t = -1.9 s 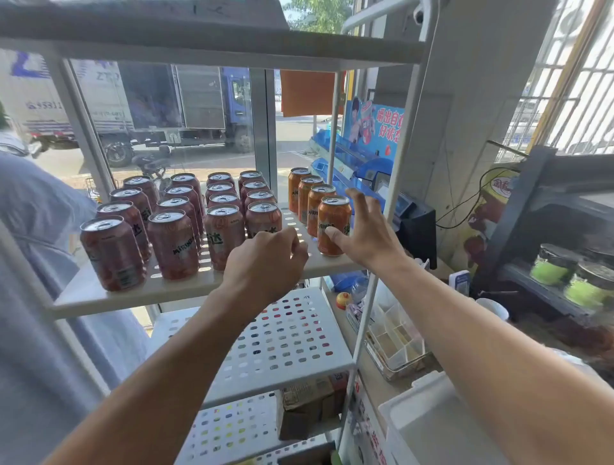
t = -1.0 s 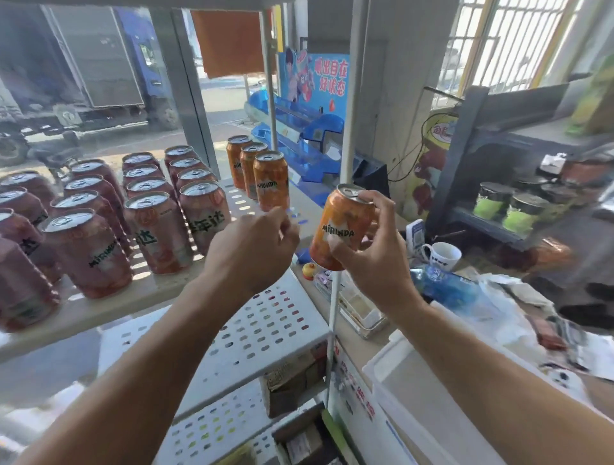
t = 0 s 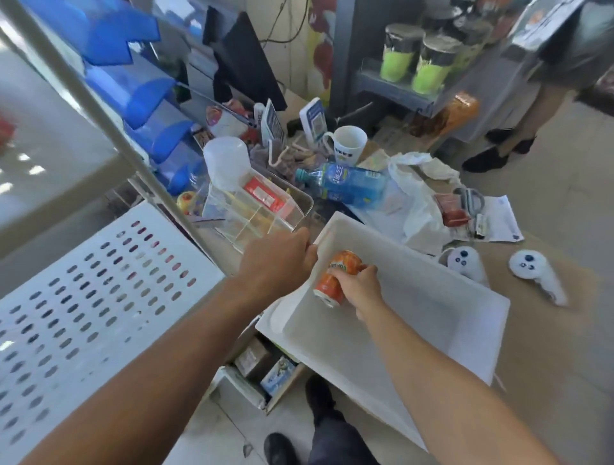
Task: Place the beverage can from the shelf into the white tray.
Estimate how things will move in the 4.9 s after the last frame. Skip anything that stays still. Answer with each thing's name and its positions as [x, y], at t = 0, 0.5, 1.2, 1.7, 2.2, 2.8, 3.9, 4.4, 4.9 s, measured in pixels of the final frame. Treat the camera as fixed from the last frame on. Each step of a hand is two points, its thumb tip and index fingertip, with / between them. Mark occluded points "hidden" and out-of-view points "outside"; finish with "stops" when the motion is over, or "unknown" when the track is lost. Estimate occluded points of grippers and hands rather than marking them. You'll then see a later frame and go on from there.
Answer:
orange Mirinda can: outside outside outside outside outside outside [356, 286] [361, 282] [357, 285]
left hand: [316, 239]/[302, 248] [310, 235]/[298, 245] [191, 220]/[187, 233] outside outside outside [319, 240]/[309, 248] [319, 238]/[312, 244] [269, 240]/[261, 249]
right hand: [328, 268]/[355, 268] [326, 261]/[345, 262] [258, 227]/[262, 209] outside outside outside [348, 275]/[365, 275] [354, 272]/[367, 273] [330, 266]/[350, 242]

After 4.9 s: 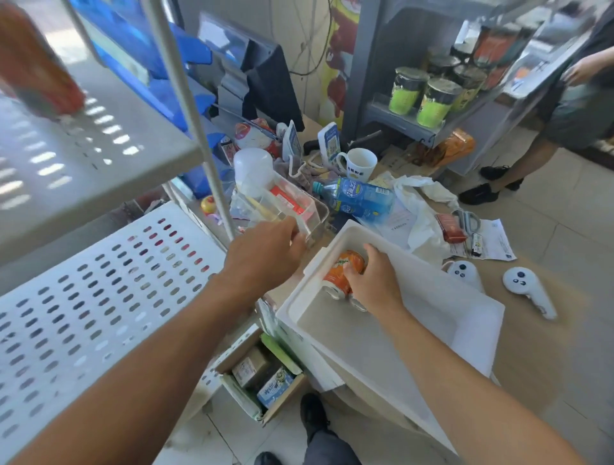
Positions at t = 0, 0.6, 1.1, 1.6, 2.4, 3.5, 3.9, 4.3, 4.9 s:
orange Mirinda can: [36, 67] [36, 67] [36, 67] [17, 59] [267, 164] [390, 302] [389, 303] [387, 307] [387, 307]
left hand: [303, 228]/[294, 237] [75, 175]/[83, 194] [25, 132]/[38, 156] [21, 127]/[37, 155] [176, 194]/[173, 205] [377, 251]/[366, 255] [375, 253]/[364, 257] [333, 238]/[324, 247] [39, 136]/[44, 153]
right hand: [347, 263]/[363, 244] [134, 162]/[135, 111] [2, 56]/outside outside [268, 154]/[258, 132] [394, 288]/[399, 294] [392, 290]/[397, 295] [358, 251]/[366, 238] outside

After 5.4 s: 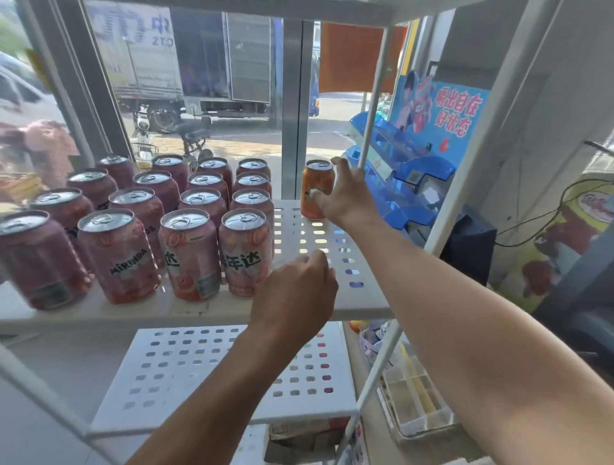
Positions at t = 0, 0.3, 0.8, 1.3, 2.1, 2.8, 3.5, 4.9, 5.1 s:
orange Mirinda can: [317, 189] [315, 191] [322, 202] [388, 344] outside outside outside stops
pink Mirinda can: [246, 251] [246, 251] [246, 251] [246, 251] [246, 251] [246, 251] [246, 251] [433, 397] [478, 458]
left hand: [331, 264]/[322, 272] [331, 258]/[325, 266] [318, 264]/[315, 276] [347, 331]/[342, 341] outside outside [405, 349]/[390, 356] [371, 384]/[357, 387] [417, 425]/[403, 424]
right hand: [314, 189]/[333, 160] [301, 190]/[319, 169] [308, 203]/[328, 169] [384, 338]/[439, 305] outside outside [444, 364]/[454, 329] [421, 407]/[485, 368] [460, 463]/[527, 444]

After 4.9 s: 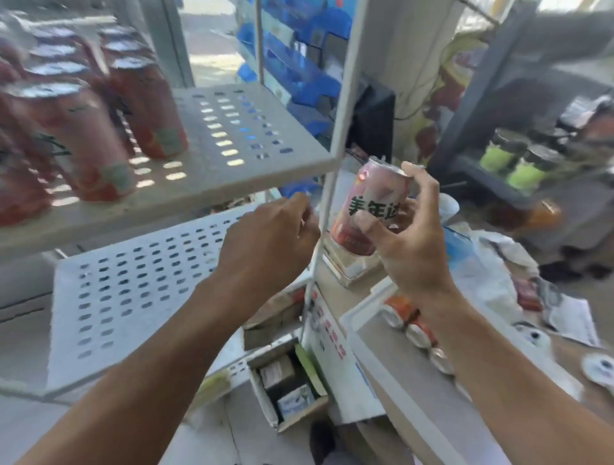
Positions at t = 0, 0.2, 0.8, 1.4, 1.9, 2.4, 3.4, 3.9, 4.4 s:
pink Mirinda can: [371, 206] [405, 249] [381, 333] [381, 329] [374, 332] [391, 339] stops
pink Mirinda can: [149, 107] [149, 107] [149, 107] [149, 107] [149, 107] [149, 107] [148, 106] [296, 166] [450, 316]
left hand: [322, 213]/[310, 223] [362, 238]/[352, 244] [388, 277]/[378, 282] [387, 272]/[378, 277] [386, 275]/[378, 281] [343, 246]/[336, 254] [146, 159]/[147, 179] [241, 184]/[237, 196] [413, 276]/[399, 280]
right hand: [364, 218]/[405, 171] [395, 256]/[435, 228] [377, 325]/[397, 329] [378, 321]/[389, 320] [374, 322]/[383, 327] [372, 261]/[381, 242] [122, 125]/[146, 75] [282, 167]/[307, 115] [444, 310]/[471, 292]

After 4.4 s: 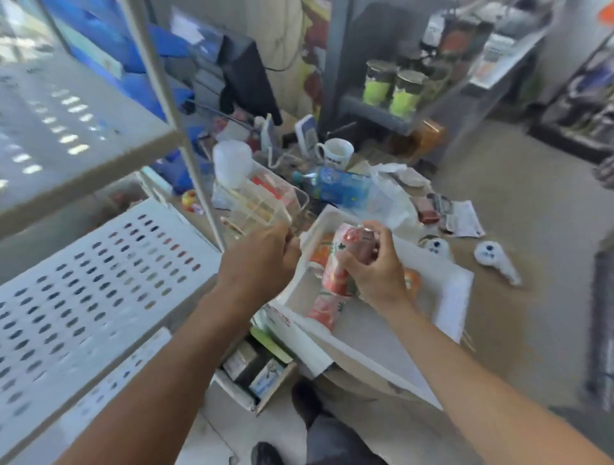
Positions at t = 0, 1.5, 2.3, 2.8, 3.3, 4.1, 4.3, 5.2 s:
pink Mirinda can: [347, 259] [330, 305] stops
pink Mirinda can: outside outside outside outside [360, 263] [356, 323] [357, 322] hidden
left hand: [302, 234]/[292, 242] [160, 192]/[155, 205] outside outside [295, 248]/[286, 236] [339, 263]/[334, 243] [319, 254]/[311, 235] outside
right hand: [341, 255]/[362, 230] [207, 192]/[214, 152] outside outside [347, 259]/[367, 230] [349, 311]/[364, 311] [355, 304]/[368, 306] outside

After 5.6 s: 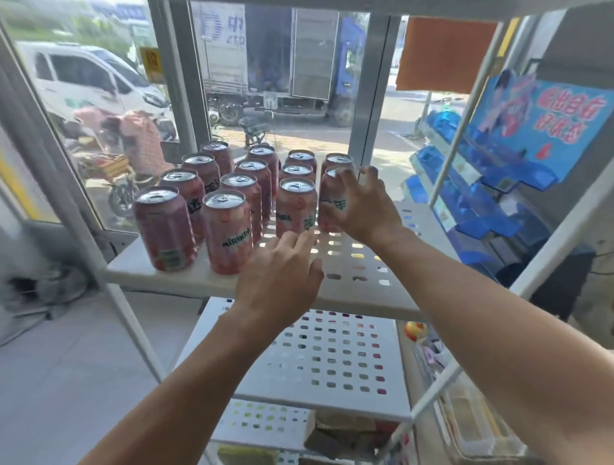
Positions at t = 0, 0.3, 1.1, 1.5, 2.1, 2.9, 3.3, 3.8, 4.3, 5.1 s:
pink Mirinda can: [334, 198] [346, 205] outside outside outside hidden hidden hidden outside outside
pink Mirinda can: [296, 206] [296, 206] [296, 206] [296, 206] [296, 206] [296, 206] [289, 213] [304, 233] [491, 404] outside
left hand: [316, 253]/[313, 232] [320, 252]/[316, 235] outside outside outside [272, 278]/[273, 260] [247, 261]/[249, 249] [268, 266]/[269, 248] [406, 348]/[401, 327] outside
right hand: [323, 208]/[339, 177] [330, 213]/[348, 183] outside outside outside [292, 263]/[312, 214] [271, 223]/[297, 184] [289, 238]/[311, 202] [465, 402]/[509, 359] outside

